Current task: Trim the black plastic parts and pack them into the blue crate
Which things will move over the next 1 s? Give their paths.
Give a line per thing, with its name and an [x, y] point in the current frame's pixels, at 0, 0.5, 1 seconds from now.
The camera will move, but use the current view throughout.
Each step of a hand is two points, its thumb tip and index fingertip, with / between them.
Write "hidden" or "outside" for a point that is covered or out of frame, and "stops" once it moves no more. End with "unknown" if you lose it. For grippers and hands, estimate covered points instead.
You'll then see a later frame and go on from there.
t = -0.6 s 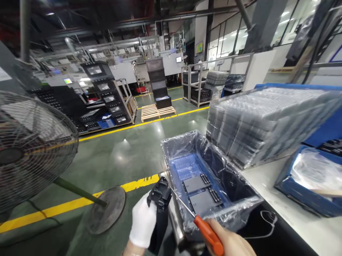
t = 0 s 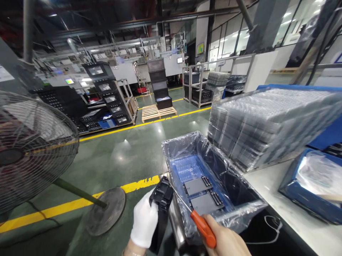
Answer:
black plastic housing: [161, 210] [160, 212] [241, 241]
orange-handled screwdriver: hidden [217, 206] [236, 201]
left hand: [154, 196]/[160, 190] [152, 194]/[157, 199] [216, 227]/[230, 216]

